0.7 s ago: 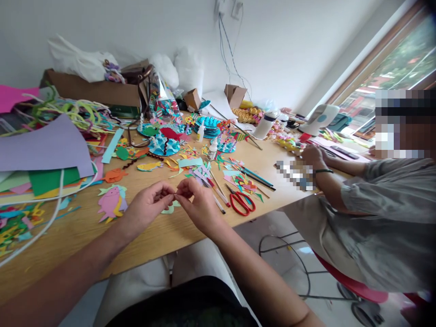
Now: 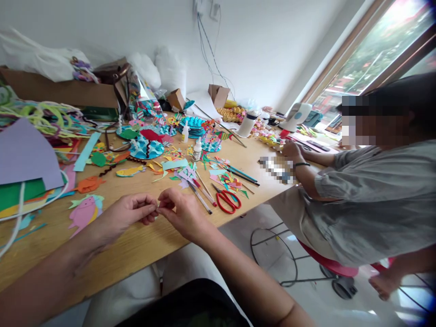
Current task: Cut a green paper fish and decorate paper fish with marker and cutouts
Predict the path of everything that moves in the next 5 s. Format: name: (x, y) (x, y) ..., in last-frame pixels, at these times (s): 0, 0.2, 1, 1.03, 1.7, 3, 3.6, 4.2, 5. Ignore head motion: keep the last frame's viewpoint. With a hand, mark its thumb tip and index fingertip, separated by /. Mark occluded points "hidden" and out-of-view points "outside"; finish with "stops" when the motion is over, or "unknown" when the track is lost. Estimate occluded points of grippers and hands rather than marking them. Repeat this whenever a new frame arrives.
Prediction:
light green paper fish: (153, 213) (153, 213) (153, 213) (153, 213) (149, 212) (146, 213) stops
tiny yellow paper strip: (158, 205) (156, 208) (156, 211) (156, 212) (150, 212) (145, 214) stops
left hand: (162, 207)/(156, 214) (160, 205)/(154, 212) (146, 214)/(146, 218) (145, 217)/(146, 220) (136, 221)/(144, 224) (129, 222)/(141, 221) (128, 223)/(140, 223) stops
right hand: (157, 210)/(157, 206) (157, 209)/(158, 209) (161, 214)/(159, 218) (160, 217)/(158, 220) (156, 220)/(156, 222) (150, 221)/(153, 222) (148, 216)/(149, 219) (150, 219)/(149, 220) (150, 216)/(145, 221)

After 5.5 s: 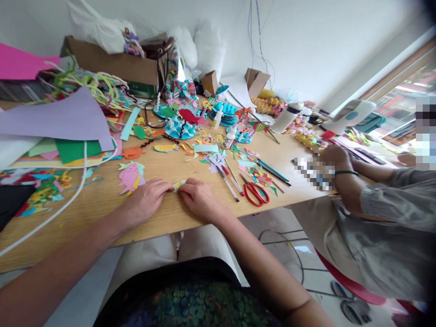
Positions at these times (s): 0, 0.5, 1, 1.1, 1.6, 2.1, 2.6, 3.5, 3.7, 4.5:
light green paper fish: (177, 186) (178, 187) (178, 187) (179, 186) (183, 188) (184, 188) (191, 186) stops
red-handled scissors: (253, 191) (253, 191) (253, 191) (253, 191) (253, 191) (252, 190) (250, 187) (260, 184) (273, 171) (263, 166)
left hand: (164, 191)/(176, 192) (163, 191)/(176, 192) (163, 191)/(176, 193) (163, 191)/(175, 192) (163, 192)/(180, 193) (170, 187)/(176, 187) (202, 199)/(206, 205) (230, 210)/(232, 219) stops
right hand: (183, 191)/(176, 195) (184, 191)/(177, 193) (185, 190)/(177, 193) (185, 190)/(177, 193) (197, 188)/(188, 189) (256, 185)/(250, 184) (249, 189)/(246, 193) (262, 193)/(261, 190) (276, 177)/(273, 174) (265, 165)/(263, 163)

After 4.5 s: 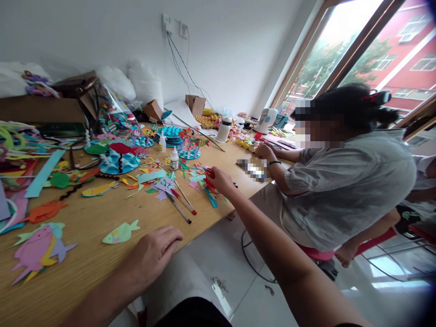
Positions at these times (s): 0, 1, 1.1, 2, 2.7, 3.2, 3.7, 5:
red-handled scissors: (209, 179) (214, 172) (215, 172) (188, 207) (209, 178) (211, 176) (217, 170) (186, 229)
jagged red paper scrap: hidden (203, 183) (201, 184) (165, 208) (195, 202) (191, 200) (186, 209) (186, 209)
small red paper cutout: hidden hidden hidden hidden hidden hidden (205, 175) (173, 204)
left hand: (176, 239)/(184, 246) (206, 175)/(203, 175) unknown
right hand: (210, 178)/(209, 176) (203, 176)/(210, 174) (207, 177)/(212, 175) (187, 207)/(190, 204) (209, 181)/(206, 180) (213, 178)/(209, 177) (205, 174)/(210, 171) (172, 222)/(185, 232)

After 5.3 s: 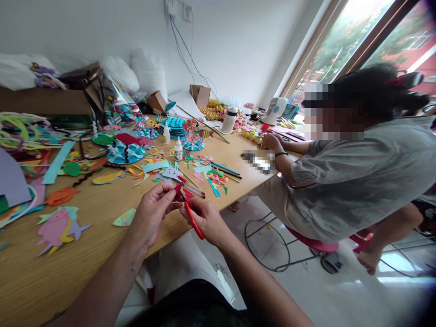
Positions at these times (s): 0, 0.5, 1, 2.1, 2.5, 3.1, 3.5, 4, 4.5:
red-handled scissors: (191, 213) (191, 216) (191, 219) (190, 222) (192, 223) stops
small red paper cutout: (178, 192) (178, 195) (177, 198) (175, 199) (174, 200) (175, 201) (176, 203) stops
left hand: (181, 191)/(178, 193) (182, 194)/(178, 195) (179, 196)/(176, 198) (181, 200)/(178, 203) stops
right hand: (176, 209)/(189, 218) (177, 212)/(191, 221) (176, 215)/(193, 225) (175, 218)/(186, 228) (177, 219)/(188, 229) (177, 220)/(192, 232) stops

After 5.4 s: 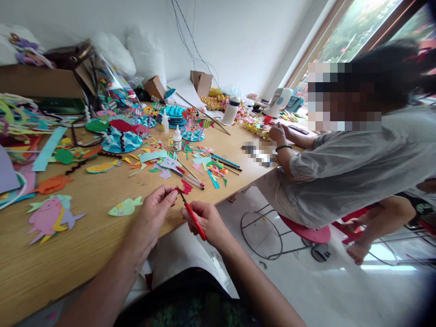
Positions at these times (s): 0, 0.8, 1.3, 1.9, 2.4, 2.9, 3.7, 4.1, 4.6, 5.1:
red-handled scissors: (191, 215) (194, 216) (196, 217) (196, 218) (196, 217) (189, 205) (192, 201) stops
small red paper cutout: (178, 190) (179, 191) (179, 193) (179, 193) (177, 193) (143, 188) (128, 200) (128, 202) (128, 204) hidden
left hand: (181, 192)/(179, 194) (183, 193)/(179, 195) (183, 197)/(180, 198) (182, 196)/(179, 198) (181, 195)/(178, 197) (146, 189)/(141, 189) (131, 201)/(128, 206) (131, 202)/(131, 207) (128, 204)/(131, 206) (107, 212)/(117, 214)
right hand: (177, 211)/(187, 221) (181, 213)/(191, 223) (180, 214)/(192, 224) (182, 215)/(195, 224) (180, 215)/(195, 225) (189, 203)/(195, 207) (150, 201)/(149, 201) (130, 204)/(132, 204) (133, 208)/(132, 209) (131, 204)/(131, 208)

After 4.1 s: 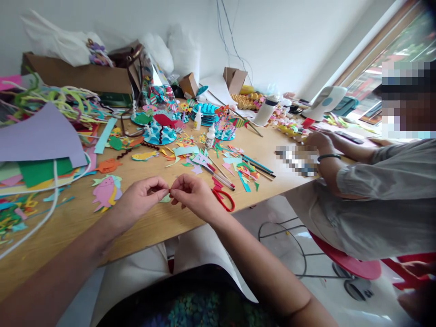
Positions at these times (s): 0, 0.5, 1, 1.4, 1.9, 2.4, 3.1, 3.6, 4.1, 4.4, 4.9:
light green paper fish: (166, 198) (166, 198) (160, 196) (155, 197) (155, 197) (156, 197) (157, 198) stops
small red paper cutout: (170, 191) (168, 192) hidden hidden hidden hidden hidden hidden (159, 196) stops
left hand: (174, 192)/(171, 195) (169, 192)/(170, 195) (150, 196)/(156, 200) (143, 197)/(156, 198) (142, 199)/(156, 199) (142, 200)/(156, 202) (140, 201)/(158, 200) (141, 201)/(157, 201) (140, 202)/(157, 202) (140, 202)/(158, 201) (143, 200)/(161, 200)
right hand: (170, 193)/(172, 193) (171, 196)/(171, 197) (168, 193)/(166, 196) (161, 194)/(163, 196) (162, 195)/(164, 196) (162, 197)/(162, 197) stops

